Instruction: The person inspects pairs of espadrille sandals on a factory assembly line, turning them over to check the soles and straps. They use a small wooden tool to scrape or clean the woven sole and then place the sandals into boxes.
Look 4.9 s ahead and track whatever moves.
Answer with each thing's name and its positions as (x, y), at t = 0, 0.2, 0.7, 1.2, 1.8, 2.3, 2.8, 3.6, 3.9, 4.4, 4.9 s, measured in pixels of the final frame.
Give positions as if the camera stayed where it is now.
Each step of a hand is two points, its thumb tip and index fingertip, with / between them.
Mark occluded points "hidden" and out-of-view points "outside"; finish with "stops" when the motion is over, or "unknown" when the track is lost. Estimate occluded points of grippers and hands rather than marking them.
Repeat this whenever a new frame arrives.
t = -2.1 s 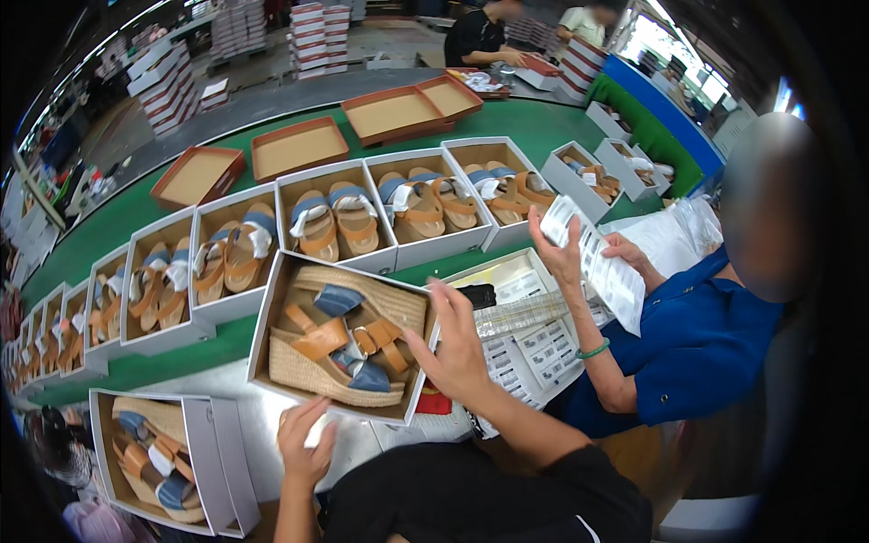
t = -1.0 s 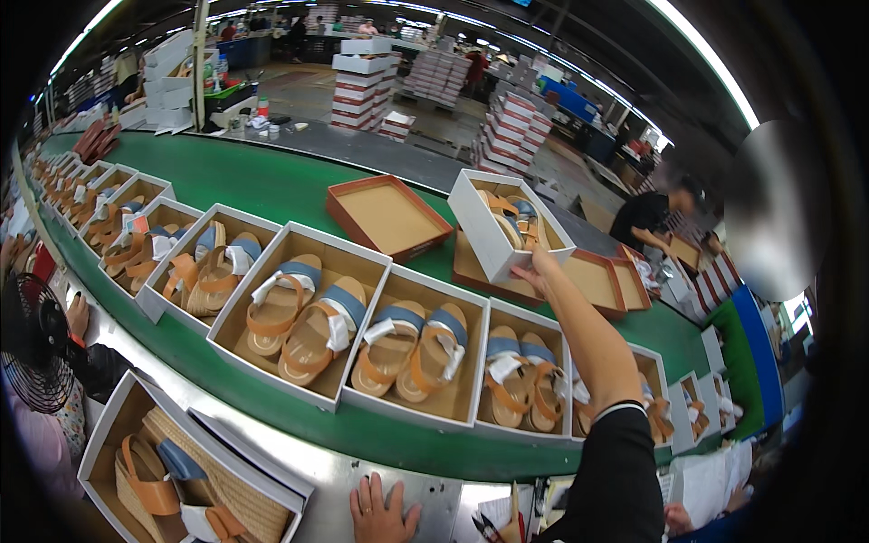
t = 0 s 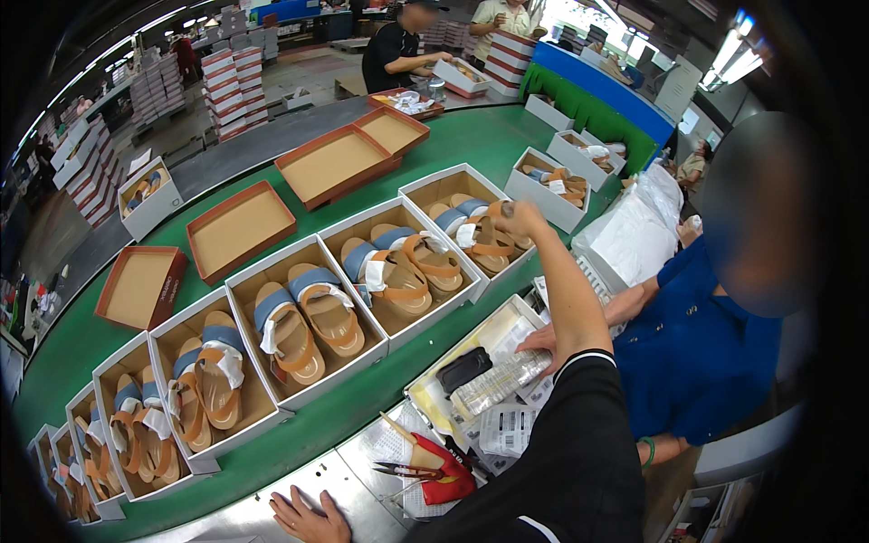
blue and tan wedge sandal: (468, 236) (468, 236) (451, 192) (300, 513) (292, 517) (302, 523) (315, 531) (278, 531) (282, 527) (290, 542) (294, 536)
blue and tan wedge sandal: (496, 224) (488, 222) (514, 170) (314, 518) (329, 506) (359, 525) (363, 524) (345, 530) (340, 527) (367, 529) (362, 523)
right hand: (500, 215)/(508, 209) (484, 232)/(491, 224) (502, 213)/(509, 194) (339, 536)/(331, 521) (352, 515)/(347, 480) (395, 502)/(358, 510) (422, 513)/(380, 512) (410, 516)/(380, 487) (422, 513)/(393, 490) (444, 507)/(424, 502) (447, 504)/(425, 498)

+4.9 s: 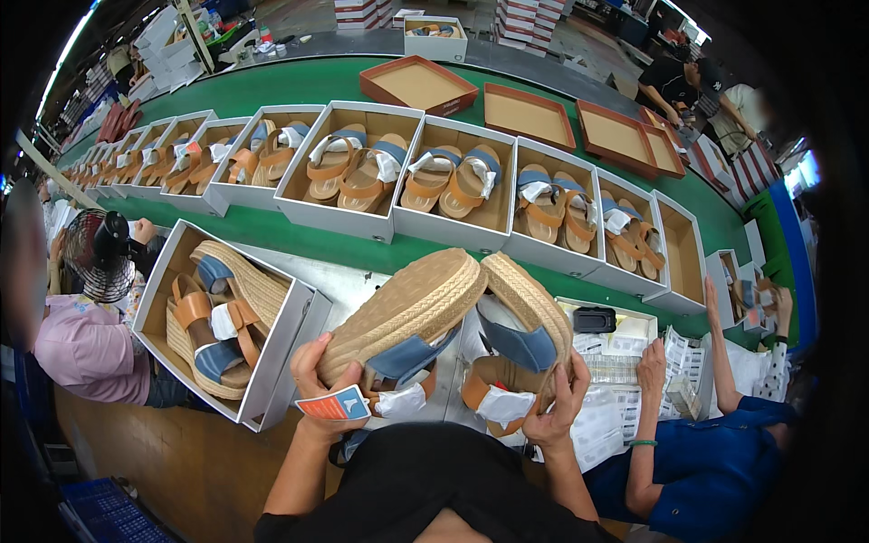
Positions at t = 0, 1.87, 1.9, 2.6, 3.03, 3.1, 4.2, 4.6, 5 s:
blue and tan wedge sandal: (401, 323) (403, 286) (416, 287) (422, 292) (383, 325) (374, 328) (383, 343) (313, 316) (455, 227)
blue and tan wedge sandal: (523, 333) (553, 304) (545, 303) (496, 302) (488, 345) (496, 350) (471, 345) (413, 314) (520, 301)
left hand: (371, 383)/(352, 358) (377, 309)/(374, 276) (380, 309)/(392, 277) (394, 330)/(425, 305) (362, 327)/(414, 321) (367, 328)/(417, 326) (354, 350)/(366, 329) (370, 332)/(373, 301) (468, 395)/(457, 311)
right hand: (537, 398)/(556, 364) (577, 334)/(574, 309) (570, 331)/(555, 304) (516, 337)/(485, 316) (511, 340)/(456, 329) (511, 344)/(454, 329) (487, 355)/(464, 341) (451, 374)/(452, 329) (488, 326)/(480, 299)

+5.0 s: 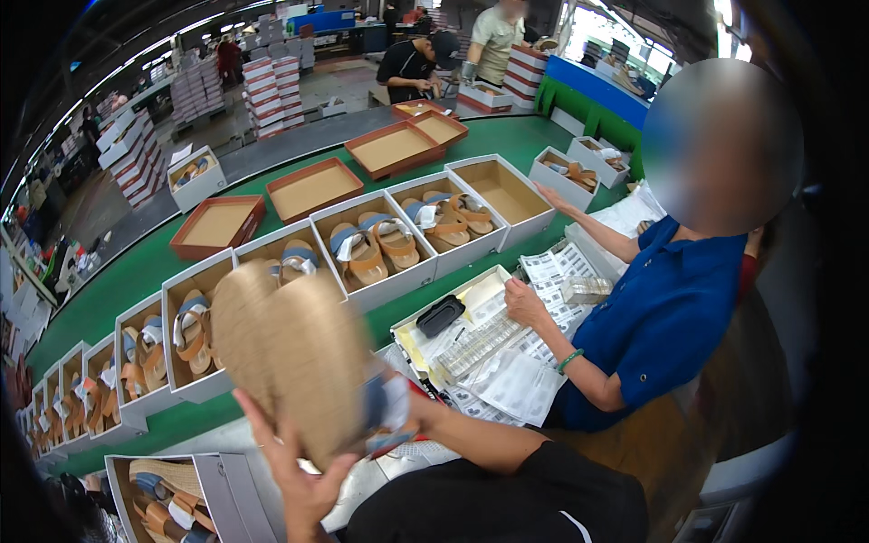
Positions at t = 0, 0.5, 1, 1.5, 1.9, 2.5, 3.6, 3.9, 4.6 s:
blue and tan wedge sandal: (258, 346) (426, 253) (478, 163) (500, 195) stops
blue and tan wedge sandal: (326, 367) (498, 265) (530, 173) (517, 187) (517, 188) (517, 188) hidden hidden hidden
blue and tan wedge sandal: (434, 224) (434, 224) (434, 224) (434, 224) (434, 224) (356, 252) (280, 457) (284, 458) (291, 457)
blue and tan wedge sandal: (464, 213) (464, 213) (464, 213) (464, 213) (464, 212) (392, 210) (304, 434) (320, 423) (331, 414)
left hand: (354, 453)/(297, 403) (345, 441)/(332, 421) (346, 449)/(333, 433) (347, 455)/(329, 439) (344, 450)/(327, 435) (344, 435)/(331, 414) (273, 481)/(274, 472) (258, 496)/(274, 464) (270, 482)/(274, 462)
right hand: (349, 391)/(333, 375) (430, 269)/(414, 258) (522, 205)/(512, 196) (522, 176)/(524, 176) (458, 217)/(467, 216) (423, 260)/(420, 242) (321, 451)/(322, 436) (348, 428)/(320, 434) (361, 417)/(331, 419)

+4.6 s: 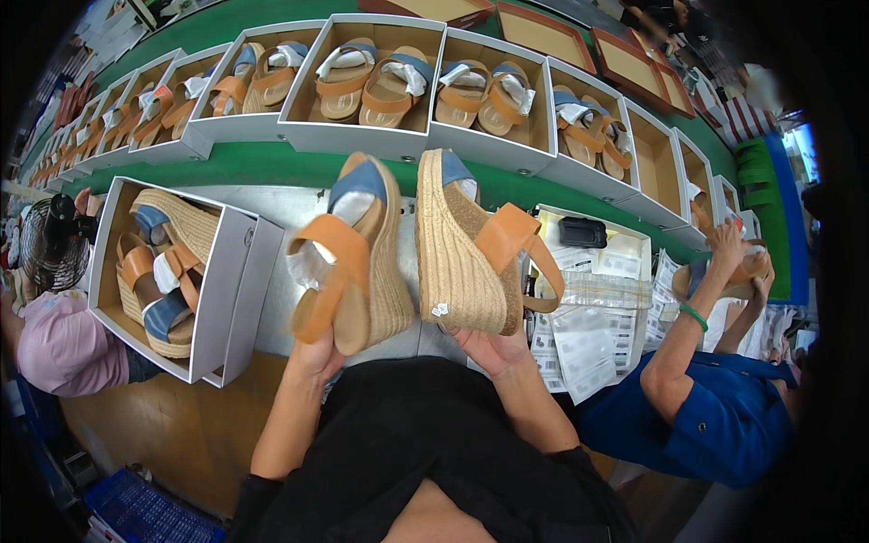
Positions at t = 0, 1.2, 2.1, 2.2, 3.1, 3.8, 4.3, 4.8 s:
blue and tan wedge sandal: (353, 258) (351, 267) (351, 267) (351, 267) (351, 267) (354, 242) (363, 264) (348, 234)
blue and tan wedge sandal: (468, 251) (488, 216) hidden hidden hidden (475, 241) (470, 250) (505, 231)
left hand: (337, 282)/(350, 259) (291, 403)/(291, 405) (292, 424)/(290, 429) (289, 418)/(288, 424) (299, 407)/(294, 415) (348, 268)/(352, 255) (318, 285)/(374, 255) (254, 308)/(293, 267)
right hand: (501, 277)/(458, 255) (521, 242)/(468, 223) unknown

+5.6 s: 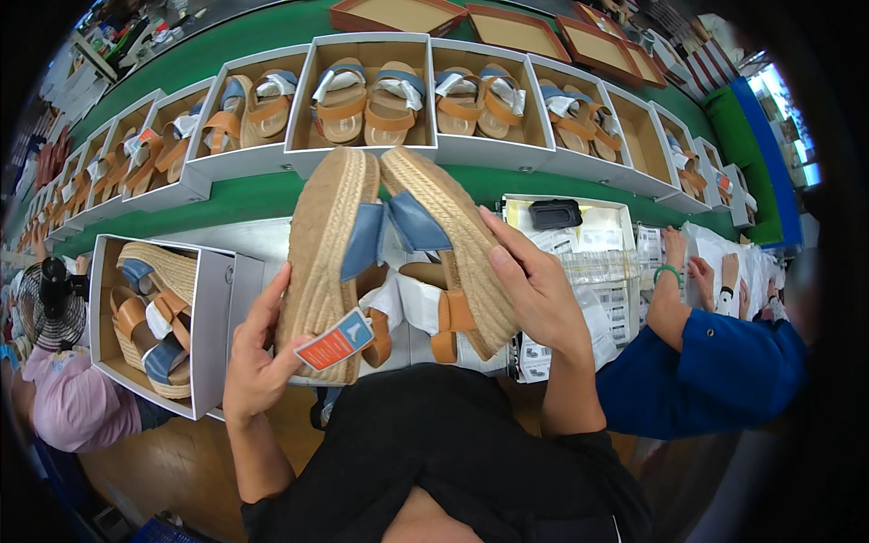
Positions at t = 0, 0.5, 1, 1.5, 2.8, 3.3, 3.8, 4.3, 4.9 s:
blue and tan wedge sandal: (333, 265) (351, 231) (384, 202) (370, 225) (281, 322) (255, 246) (430, 233) (426, 247) (405, 236)
blue and tan wedge sandal: (448, 251) (414, 226) (408, 170) (436, 233) (372, 311) (358, 326) stops
flat yellowish scraper: hidden hidden hidden hidden (471, 269) (474, 267) (515, 266) (494, 247) (471, 310)
left hand: (314, 345)/(286, 268) (333, 274)/(277, 233) (324, 253)/(363, 217) (322, 274)/(364, 231) (288, 341)/(258, 310) (239, 316)/(192, 246) (444, 285)/(400, 199) (446, 327)/(451, 256) (419, 301)/(376, 211)
right hand: (489, 257)/(486, 212) (516, 244)/(532, 192) (483, 241)/(446, 214) (489, 261)/(430, 234) (400, 287)/(396, 282) (460, 278)/(477, 268) (519, 264)/(524, 240) (462, 244)/(490, 214) (439, 299)/(469, 282)

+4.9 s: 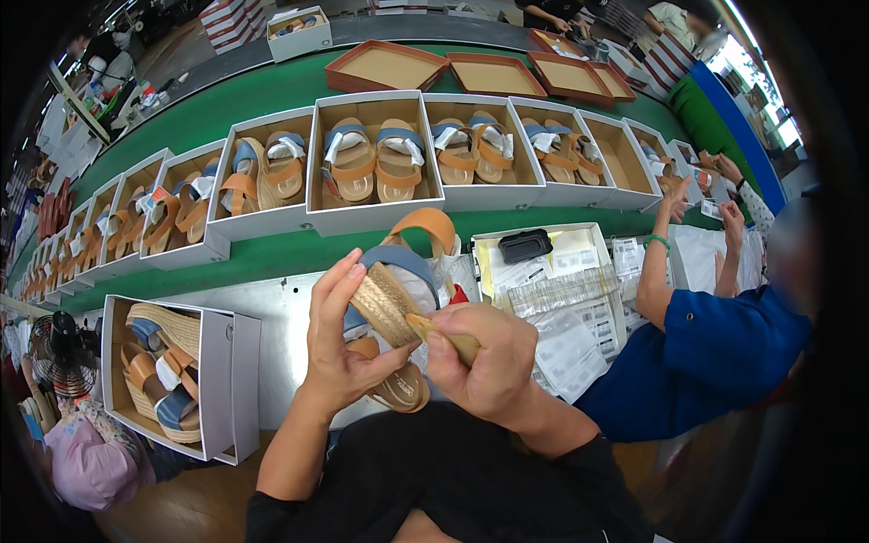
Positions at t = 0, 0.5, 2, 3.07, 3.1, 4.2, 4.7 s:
blue and tan wedge sandal: (396, 285) (409, 298) (379, 318) (231, 356) (242, 360) (281, 409) (285, 415)
flat yellowish scraper: (445, 337) (482, 311) (492, 278) hidden hidden hidden hidden
red-handled thread snips: hidden hidden hidden (399, 323) (398, 323) (331, 385) (333, 395)
left hand: (410, 339)/(362, 266) (423, 353)/(380, 279) (400, 373)/(347, 300) (139, 353)/(152, 303) (144, 352)/(160, 298) (246, 414)/(305, 359) (251, 423)/(309, 368)
right hand: (421, 332)/(441, 314) (468, 323)/(496, 289) (493, 259)/(499, 252) (400, 348)/(400, 339) (399, 347)/(398, 339) (330, 385)/(374, 382) (337, 401)/(372, 391)

